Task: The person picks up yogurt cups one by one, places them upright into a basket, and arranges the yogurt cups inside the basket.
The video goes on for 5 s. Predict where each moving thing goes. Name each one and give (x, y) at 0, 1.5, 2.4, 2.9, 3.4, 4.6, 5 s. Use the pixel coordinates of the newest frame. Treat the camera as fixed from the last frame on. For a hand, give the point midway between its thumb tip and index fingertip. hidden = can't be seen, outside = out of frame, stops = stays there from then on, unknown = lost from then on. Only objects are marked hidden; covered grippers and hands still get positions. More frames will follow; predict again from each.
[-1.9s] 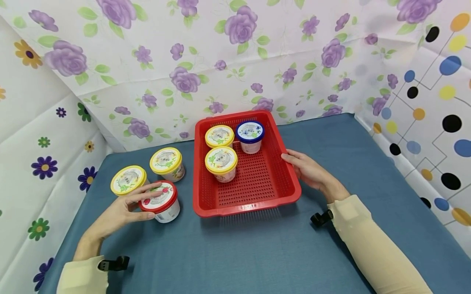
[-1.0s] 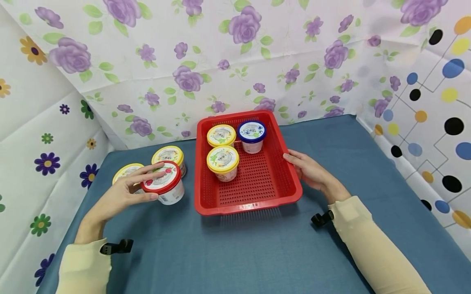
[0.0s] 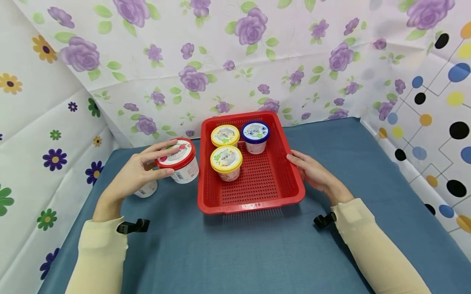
yogurt cup with red lid: (180, 161) (224, 135) (245, 132) (254, 135) (257, 139) (260, 156) (261, 158)
left hand: (175, 159) (221, 130) (245, 128) (254, 131) (258, 135) (262, 155) (264, 158)

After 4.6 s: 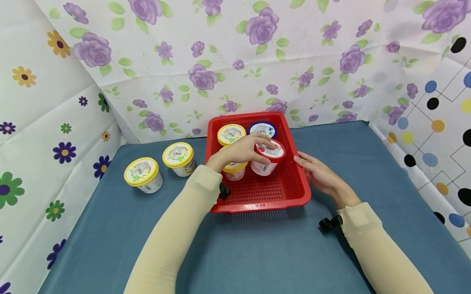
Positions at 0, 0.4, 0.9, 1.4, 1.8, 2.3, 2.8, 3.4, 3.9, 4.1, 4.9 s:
left hand: (268, 155) (271, 158) (271, 161) (270, 160) (265, 162) (265, 163) (264, 163) (265, 160) (264, 148) (259, 143) (225, 132)

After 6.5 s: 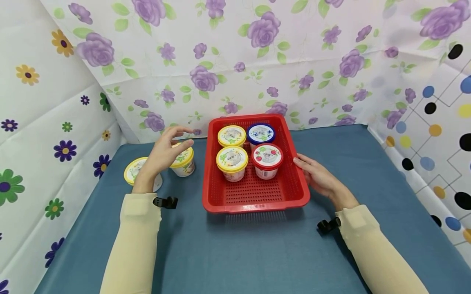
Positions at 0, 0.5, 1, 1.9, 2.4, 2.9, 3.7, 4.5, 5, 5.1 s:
yogurt cup with yellow lid: (182, 161) (182, 161) (182, 161) (182, 159) (184, 158) (184, 157) (183, 148) (193, 138) (209, 138) (214, 139)
left hand: (192, 137) (188, 144) (188, 151) (188, 155) (191, 156) (191, 157) (189, 151) (198, 143) (214, 144) (218, 145)

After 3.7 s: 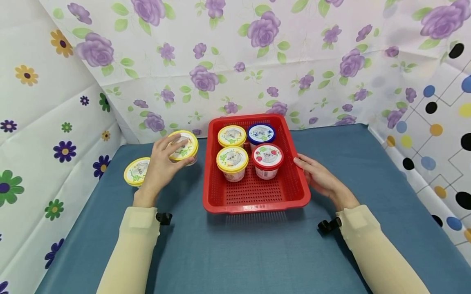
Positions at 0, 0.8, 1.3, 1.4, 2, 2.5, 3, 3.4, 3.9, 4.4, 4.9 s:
yogurt cup with yellow lid: (183, 149) (193, 138) (209, 138) (213, 139) (238, 147) (240, 150) (245, 158) (256, 167) (262, 172) (266, 171) (272, 175)
left hand: (189, 151) (198, 143) (214, 144) (218, 145) (240, 154) (242, 157) (246, 163) (255, 172) (263, 178) (267, 178) (273, 180)

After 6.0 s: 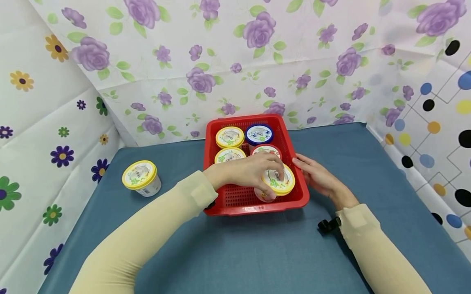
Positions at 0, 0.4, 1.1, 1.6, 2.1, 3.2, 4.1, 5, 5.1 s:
left hand: (275, 189) (274, 192) (274, 194) (266, 196) (268, 194) (271, 194) (269, 194) (270, 184) (269, 176)

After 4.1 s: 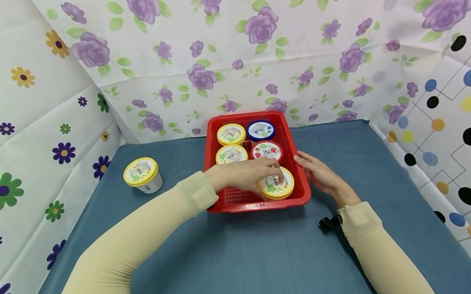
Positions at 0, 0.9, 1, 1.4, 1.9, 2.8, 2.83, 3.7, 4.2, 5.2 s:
left hand: (270, 191) (271, 182) (270, 174) (255, 148) (219, 138) (169, 139) (168, 139) (152, 159) (146, 168) (147, 173)

